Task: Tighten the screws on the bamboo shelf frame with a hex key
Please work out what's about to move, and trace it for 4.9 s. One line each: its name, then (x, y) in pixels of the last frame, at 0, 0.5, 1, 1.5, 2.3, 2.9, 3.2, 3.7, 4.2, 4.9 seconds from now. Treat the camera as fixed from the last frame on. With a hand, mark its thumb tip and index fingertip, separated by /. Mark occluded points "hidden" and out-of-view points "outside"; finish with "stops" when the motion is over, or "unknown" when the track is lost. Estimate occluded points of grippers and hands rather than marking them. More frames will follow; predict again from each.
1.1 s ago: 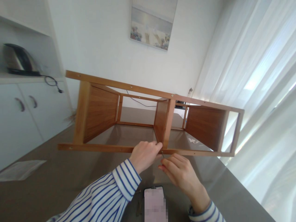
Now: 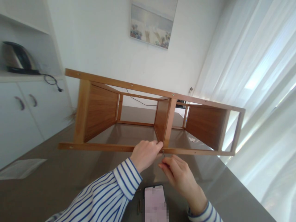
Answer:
bamboo shelf frame: (162, 120) (162, 120) (162, 120) (162, 121) (162, 133) (163, 136) (162, 134) (163, 135) (162, 136) (163, 133)
silver hex key: (164, 156) (163, 156) (167, 160) (168, 169) hidden hidden hidden hidden hidden (169, 183)
left hand: (159, 155)/(158, 150) (160, 155)/(158, 151) (160, 156)/(158, 150) (160, 156)/(157, 151) (159, 166)/(156, 163) (160, 168)/(156, 166) (160, 167)/(157, 166) (112, 153)/(100, 164) (94, 157)/(88, 155) (98, 163)/(92, 162)
right hand: (163, 166)/(162, 167) (162, 166)/(162, 167) (165, 170)/(167, 176) (172, 179)/(171, 181) (172, 182)/(170, 180) (170, 173)/(172, 173) (169, 164)/(169, 159) (166, 162)/(166, 157) (163, 157)/(166, 160) (170, 154)/(171, 153)

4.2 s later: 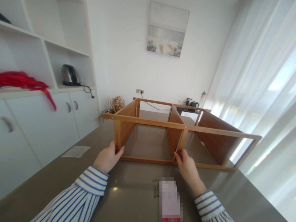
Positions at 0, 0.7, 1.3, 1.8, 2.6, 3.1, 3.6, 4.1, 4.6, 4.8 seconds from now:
bamboo shelf frame: (175, 136) (176, 133) (177, 133) (177, 132) (177, 132) (177, 132) (181, 135) (177, 134) (174, 132) (174, 132)
small brass screw: (155, 181) (155, 181) (155, 181) (155, 181) (154, 181) hidden hidden hidden (153, 129) (152, 130)
left hand: (122, 147)/(117, 146) (126, 151)/(121, 151) (132, 155)/(127, 153) (133, 157)/(125, 155) (130, 167)/(119, 172) (130, 162)/(125, 163) (138, 170)/(131, 169) (137, 142)/(143, 125) (139, 137)/(139, 131) (139, 135)/(140, 129)
right hand: (176, 154)/(178, 157) (183, 152)/(183, 152) (185, 151)/(185, 150) (178, 185)/(180, 168) (156, 179)/(157, 180) (158, 168)/(158, 172) (161, 160)/(159, 163) (156, 154)/(154, 155) (155, 133)/(155, 132) (155, 133)/(154, 133)

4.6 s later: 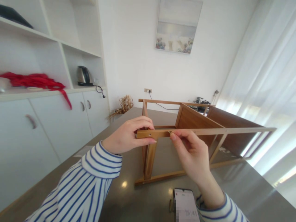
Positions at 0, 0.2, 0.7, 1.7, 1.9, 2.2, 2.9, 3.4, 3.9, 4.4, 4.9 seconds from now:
small brass screw: (169, 132) (169, 133) (168, 133) (162, 135) (159, 137) (156, 137) (151, 137) stops
right hand: (174, 138)/(173, 136) (174, 139)/(172, 137) (174, 139)/(172, 137) (165, 145)/(161, 141) (164, 146)/(157, 141) (161, 145)/(157, 141) (156, 143)/(151, 141) (153, 143)/(151, 142) (154, 141)/(152, 146) (154, 140)/(152, 144) (154, 140)/(153, 142)

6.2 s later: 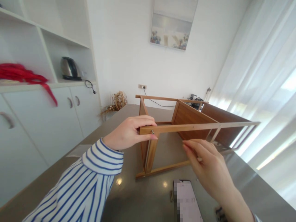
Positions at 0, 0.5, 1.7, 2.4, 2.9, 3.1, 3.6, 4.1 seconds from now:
silver hex key: hidden (196, 172) (194, 166) (164, 140) (156, 138) (155, 138) stops
right hand: (187, 149)/(183, 144) (202, 175)/(203, 182) (200, 170)/(199, 175) (174, 154)/(169, 149) (165, 155)/(160, 148) (163, 155)/(159, 147) (161, 152)/(157, 157) (151, 153)/(146, 152)

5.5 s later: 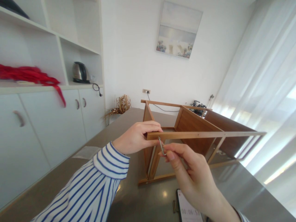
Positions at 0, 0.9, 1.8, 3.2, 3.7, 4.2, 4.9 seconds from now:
right hand: (171, 158)/(164, 150) (168, 160)/(159, 156) (170, 156)/(167, 155) (171, 156)/(167, 155) (165, 158)/(160, 153) (165, 160)/(159, 156) (169, 156)/(162, 145)

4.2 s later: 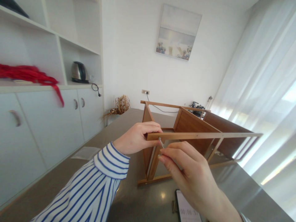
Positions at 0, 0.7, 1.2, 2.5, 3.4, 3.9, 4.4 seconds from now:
right hand: (165, 160)/(160, 156) (169, 156)/(162, 146) (167, 156)/(165, 151) (164, 158)/(162, 155) (163, 159)/(160, 156) (165, 159)/(165, 157) (168, 158)/(165, 153)

